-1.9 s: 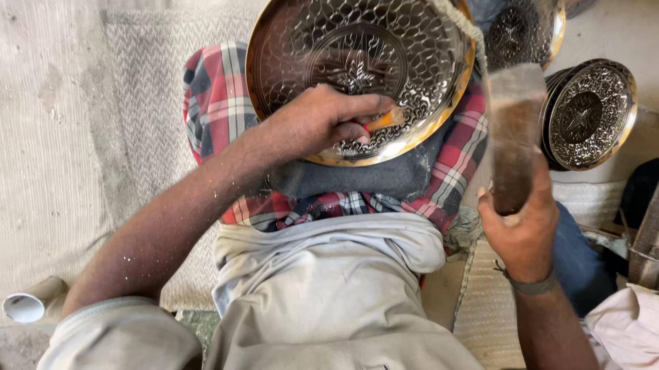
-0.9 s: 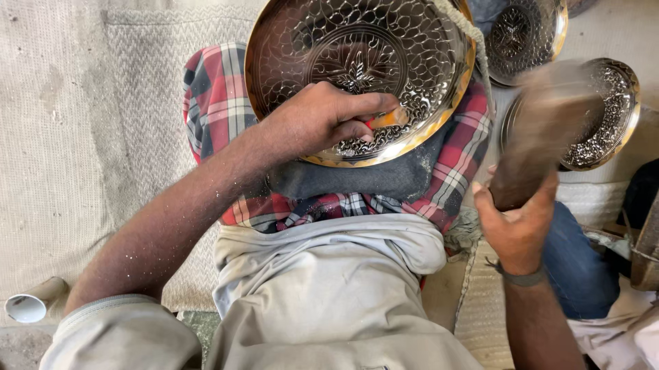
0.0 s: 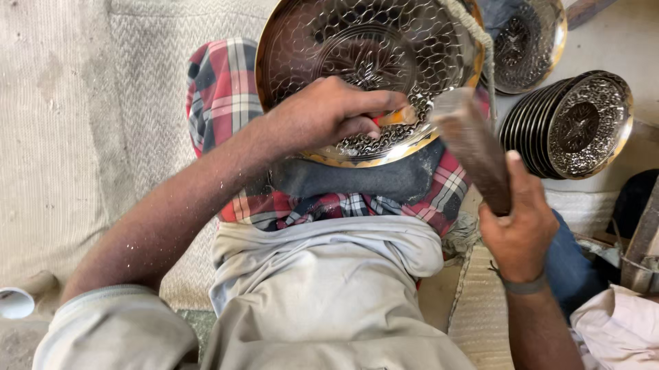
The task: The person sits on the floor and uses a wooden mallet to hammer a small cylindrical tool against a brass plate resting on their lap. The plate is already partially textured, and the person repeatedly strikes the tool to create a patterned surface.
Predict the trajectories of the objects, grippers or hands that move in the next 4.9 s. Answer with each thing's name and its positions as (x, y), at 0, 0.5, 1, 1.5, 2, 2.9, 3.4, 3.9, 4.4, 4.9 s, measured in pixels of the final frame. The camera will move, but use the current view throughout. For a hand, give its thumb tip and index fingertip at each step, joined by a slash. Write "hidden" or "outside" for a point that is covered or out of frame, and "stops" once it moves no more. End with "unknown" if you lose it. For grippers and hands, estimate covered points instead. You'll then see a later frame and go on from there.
dark wooden bar mallet: (484, 159) (540, 169) (469, 170) (516, 174) (470, 167) (539, 132) (466, 108) (505, 87) (417, 77) (422, 58)
small orange-handled engraving chisel: (387, 119) (391, 129) (392, 129) (389, 131) (389, 122) (294, 132) (291, 139) (286, 134) (288, 127) (279, 126)
left hand: (379, 136)/(407, 100) (379, 140)/(416, 113) (378, 139)/(416, 117) (375, 139)/(417, 118) (377, 134)/(414, 114) (317, 135)/(290, 108) (315, 141)/(289, 113) (307, 135)/(284, 106) (308, 139)/(286, 112) (302, 132)/(274, 105)
right hand: (485, 200)/(516, 155) (470, 190)/(532, 167) (465, 204)/(493, 169) (469, 196)/(534, 175) (467, 204)/(499, 168) (436, 154)/(519, 99) (494, 103)/(412, 79) (505, 85)/(418, 57) (474, 124)/(430, 34) (464, 128)/(455, 18)

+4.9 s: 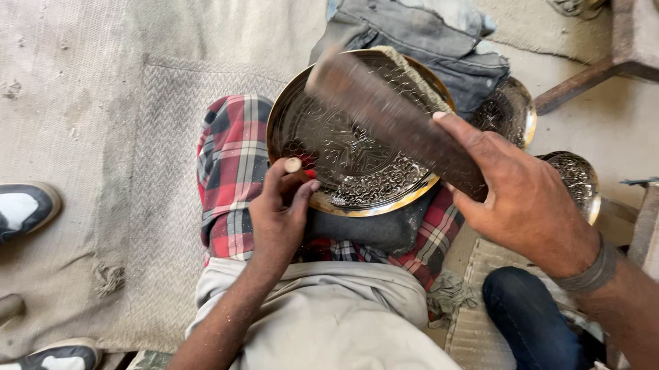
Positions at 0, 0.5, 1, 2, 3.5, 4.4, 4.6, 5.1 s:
dark wooden bar mallet: (417, 137) (397, 141) (449, 171) (412, 165) (440, 130) (425, 154) (430, 146) (441, 159)
small orange-handled engraving chisel: (293, 179) (300, 174) (304, 176) (308, 176) (326, 152) (331, 148) (326, 152) (305, 150)
left hand: (312, 185)/(292, 161) (313, 184)/(295, 156) (313, 186)/(296, 156) (318, 186)/(307, 161) (331, 169)/(326, 134) (334, 167)/(329, 130) (329, 169)/(327, 135) (320, 163)/(312, 128)
right hand: (451, 191)/(441, 113) (432, 178)/(410, 105) (472, 173)/(412, 135) (432, 196)/(406, 131) (453, 187)/(465, 128) (457, 193)/(456, 131) (462, 195)/(463, 137) (452, 207)/(479, 155)

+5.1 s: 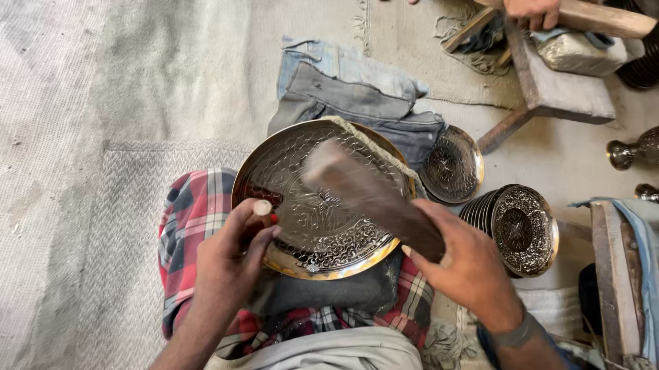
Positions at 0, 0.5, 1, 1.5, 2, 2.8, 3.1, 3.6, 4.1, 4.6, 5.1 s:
dark wooden bar mallet: (388, 209) (425, 242) (489, 216) (417, 236) (465, 231) (459, 242) (518, 247) (436, 235) (442, 241) (420, 249) (486, 255)
small orange-handled engraving chisel: (259, 220) (333, 216) (338, 219) (334, 216) (341, 212) (351, 220) (351, 225) (345, 215) (349, 216) (348, 217) (348, 224)
left hand: (276, 229)/(264, 199) (332, 234)/(342, 199) (338, 233)/(345, 201) (334, 230)/(346, 198) (335, 228)/(348, 195) (342, 233)/(366, 209) (349, 229)/(370, 205) (340, 227)/(361, 203) (341, 229)/(363, 208) (340, 225)/(362, 205) (340, 237)/(365, 214)
right hand: (408, 252)/(418, 201) (429, 274)/(443, 240) (434, 257)/(459, 225) (441, 265)/(445, 232) (448, 263)/(477, 224) (449, 278)/(472, 242) (449, 277)/(476, 249) (435, 272)/(453, 235) (438, 270)/(459, 235) (436, 284)/(447, 248) (437, 278)/(454, 262)

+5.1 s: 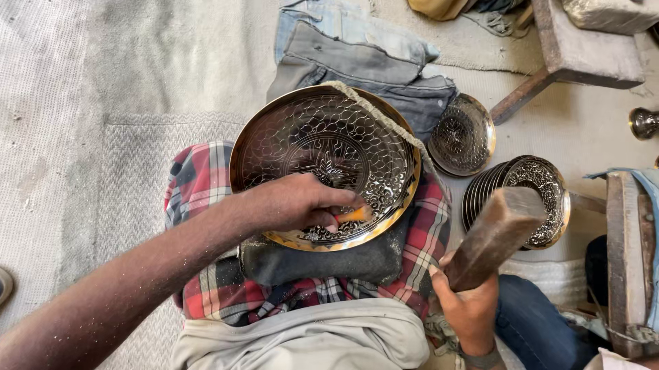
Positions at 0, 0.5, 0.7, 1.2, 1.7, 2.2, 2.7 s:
dark wooden bar mallet: (486, 247) (455, 245) (431, 240) (453, 245) (418, 246) (472, 259) (429, 241)
small orange-handled engraving chisel: (347, 216) (346, 213) (343, 214) (345, 214) (344, 216) (345, 219) (264, 222)
left hand: (338, 228)/(364, 205) (338, 224)/(364, 198) (337, 227)/(362, 202) (339, 222)/(364, 200) (331, 220)/(360, 202) (339, 225)/(364, 205) (290, 226)/(266, 207)
right hand: (435, 269)/(453, 254) (440, 276)/(462, 245) (431, 274)/(450, 239) (437, 270)/(459, 238) (429, 276)/(443, 243) (434, 274)/(465, 250) (406, 288)/(431, 242)

